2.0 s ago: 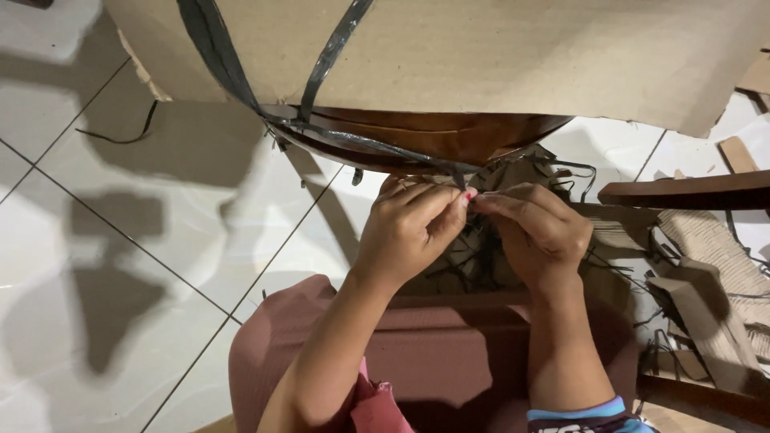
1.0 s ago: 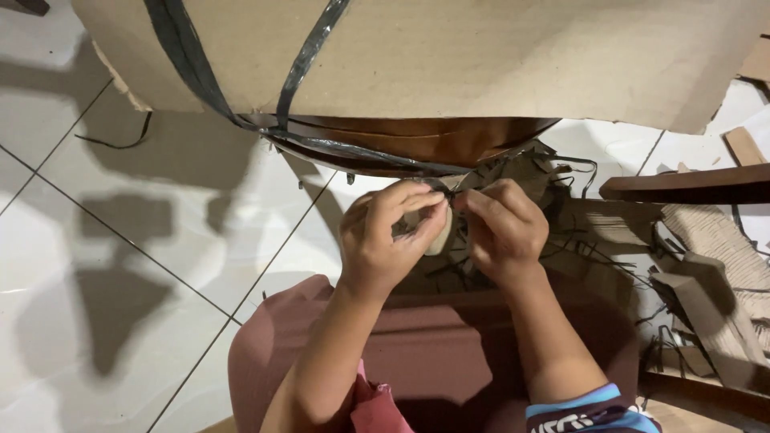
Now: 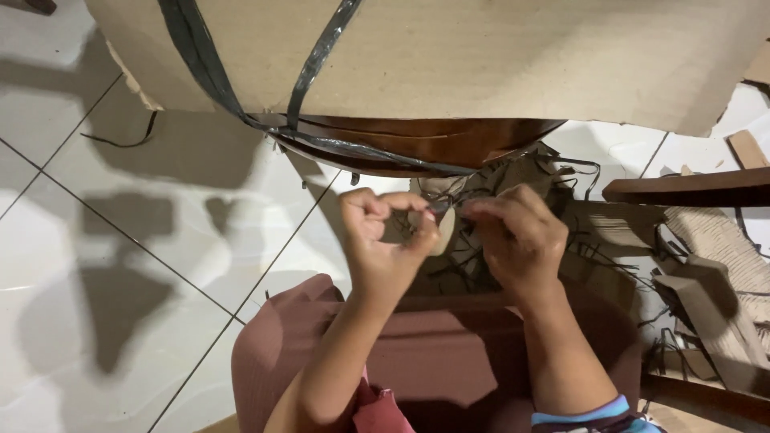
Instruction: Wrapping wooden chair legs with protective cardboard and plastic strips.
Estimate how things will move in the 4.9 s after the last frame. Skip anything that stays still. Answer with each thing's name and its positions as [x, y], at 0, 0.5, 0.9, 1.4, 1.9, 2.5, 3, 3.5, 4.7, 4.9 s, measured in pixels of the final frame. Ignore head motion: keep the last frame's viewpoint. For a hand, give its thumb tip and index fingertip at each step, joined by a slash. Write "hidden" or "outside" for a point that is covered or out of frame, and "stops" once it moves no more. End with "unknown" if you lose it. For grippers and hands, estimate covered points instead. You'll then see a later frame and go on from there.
black plastic strip: hidden hidden hidden hidden hidden hidden hidden [527, 152] [439, 217] [434, 226]
left hand: [429, 215]/[386, 211] [429, 260]/[411, 235] [446, 297]/[441, 269] [450, 290]/[443, 266] [442, 275]/[436, 252] [434, 272]/[433, 257] [429, 272]/[426, 252] [384, 226]/[372, 210] [432, 246]/[429, 242] [429, 227]/[444, 219]
right hand: [472, 199]/[467, 205] [505, 195]/[509, 190] [475, 214]/[473, 203] [453, 220]/[470, 196] [520, 244]/[526, 264] [444, 202]/[447, 211] [529, 162]/[534, 161] [517, 157]/[513, 152] [461, 222]/[447, 218] [449, 236]/[436, 231]

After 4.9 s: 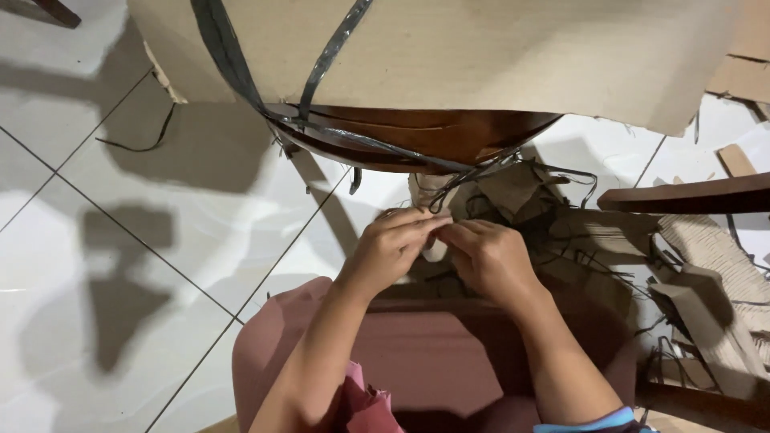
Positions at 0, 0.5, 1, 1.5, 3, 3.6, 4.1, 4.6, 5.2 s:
black plastic strip: [436, 229] [430, 231] [425, 225] [421, 215] [431, 216] [429, 226] [418, 219] [416, 221] [407, 211]
left hand: [430, 230]/[445, 222] [414, 227]/[430, 238] [421, 223]/[434, 223] [416, 210]/[421, 202] [388, 208]/[398, 227] [416, 202]/[418, 220] [409, 213]/[421, 217] [414, 210]/[416, 218] [415, 229]/[399, 198]
right hand: [450, 239]/[438, 234] [441, 235]/[432, 229] [446, 219]/[435, 219] [438, 220]/[430, 216] [452, 217]/[450, 217] [441, 236]/[442, 237] [421, 229]/[420, 227] [431, 216]/[423, 220] [427, 210]/[419, 216]

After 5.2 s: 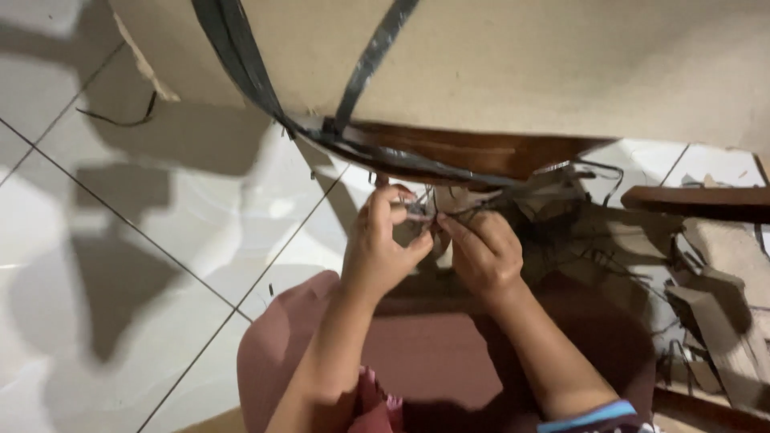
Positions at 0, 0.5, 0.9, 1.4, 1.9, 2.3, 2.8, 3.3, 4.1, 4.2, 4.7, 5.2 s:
black plastic strip: [426, 214] [431, 210] [442, 219] [441, 215] [442, 221] stops
cardboard leg sleeve: [449, 235] [449, 235] [449, 235] [449, 235] [449, 235] [449, 235] [446, 231] [439, 253] [445, 227] [443, 225] [441, 216] [441, 216]
left hand: [432, 232]/[417, 198] [433, 226]/[411, 212] [440, 230]/[395, 188] [432, 217]/[396, 199] [423, 204]/[394, 197] [422, 267]/[402, 234] [431, 243]/[417, 239] [433, 258]/[418, 234] [417, 241]/[385, 225] [398, 241]/[392, 233] [407, 278]/[411, 290] [457, 303]/[457, 295]
right hand: [450, 215]/[440, 220] [455, 213]/[449, 222] [450, 217]/[446, 224] [456, 220]/[474, 220] [456, 229]/[485, 250] [535, 237]/[534, 226] [442, 245]/[445, 206] [453, 233]/[457, 229] [485, 234]/[480, 230] [478, 232]/[475, 228] [484, 228]/[480, 225] [593, 227]/[596, 222]

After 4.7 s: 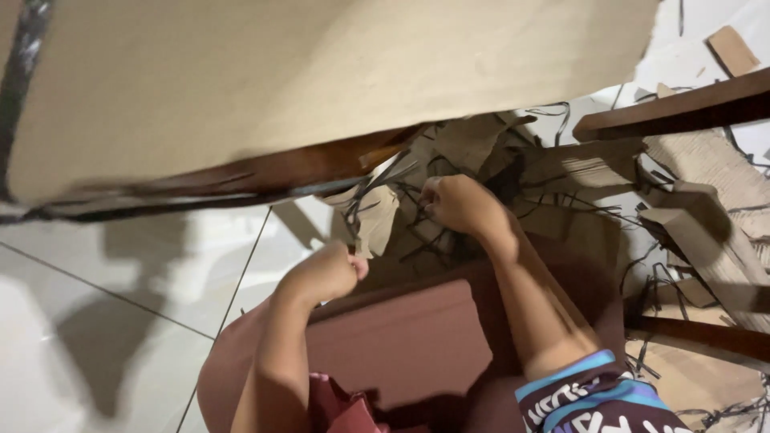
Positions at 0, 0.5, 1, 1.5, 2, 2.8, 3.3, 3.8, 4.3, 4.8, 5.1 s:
black plastic strip: hidden hidden [517, 167] [467, 209] [404, 250] [379, 182] [371, 191] [328, 209] [376, 223] [371, 232] [364, 241]
left hand: [351, 279]/[361, 288] [412, 289]/[416, 279] [428, 274]/[420, 265] [451, 244]/[452, 221] [349, 247]/[352, 275] [324, 200]/[328, 190] [346, 179]/[344, 171] [299, 232]/[305, 230] [370, 258]/[372, 253] [363, 237]/[365, 229] [362, 238]/[369, 235]
right hand: [428, 204]/[425, 202] [542, 174]/[546, 168] [525, 163]/[521, 170] [486, 181]/[479, 175] [452, 237]/[427, 221] [440, 174]/[440, 165] [409, 175]/[406, 170] [408, 195]/[407, 190] [388, 239]/[391, 231] [387, 259]/[386, 251] [369, 265]/[355, 250]

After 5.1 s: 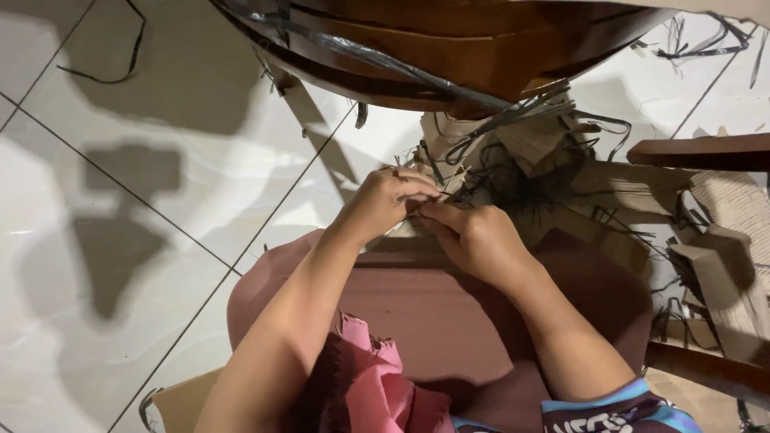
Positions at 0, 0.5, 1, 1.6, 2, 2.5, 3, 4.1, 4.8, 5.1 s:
black plastic strip: [431, 200] [418, 196] [424, 179] [420, 196] [419, 170] [428, 176] [426, 183] [425, 180] stops
left hand: [427, 197]/[437, 195] [419, 197]/[423, 196] [431, 177]/[427, 172] [401, 184]/[419, 193] [366, 129]/[390, 141] [414, 151]/[411, 163] [415, 176]/[402, 178] [424, 183]/[420, 182] [423, 177]/[416, 176] [421, 179]/[420, 168]
right hand: [430, 224]/[419, 207] [444, 194]/[433, 194] [436, 192]/[431, 191] [428, 213]/[427, 199] [453, 187]/[449, 188] [461, 193]/[456, 191] [445, 209]/[441, 204] [426, 185]/[420, 191] [417, 186]/[424, 186] [419, 180]/[426, 178]

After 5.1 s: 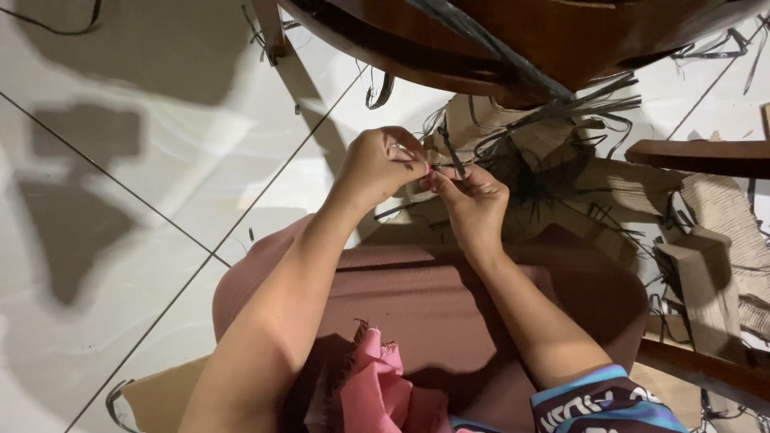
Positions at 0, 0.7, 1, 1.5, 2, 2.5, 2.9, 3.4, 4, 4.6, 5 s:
thin black plastic strip scrap: hidden hidden hidden hidden hidden hidden hidden [516, 179] [516, 171] [479, 210] [463, 209]
left hand: [430, 170]/[429, 158] [426, 177]/[433, 172] [426, 173]/[428, 169] [420, 160]/[416, 157] [418, 148]/[412, 150] [469, 248]/[478, 260] [491, 260]/[476, 259] [485, 251]/[465, 253] [510, 218]/[498, 170] [469, 252]/[456, 250] [463, 250]/[452, 253]
right hand: [427, 171]/[434, 169] [435, 173]/[439, 170] [436, 175]/[445, 172] [444, 189]/[437, 183] [443, 197]/[437, 192] [488, 226]/[496, 227] [551, 218]/[545, 212] [529, 183]/[528, 167] [579, 164]/[566, 157] [512, 207]/[505, 197] [480, 213]/[473, 194]

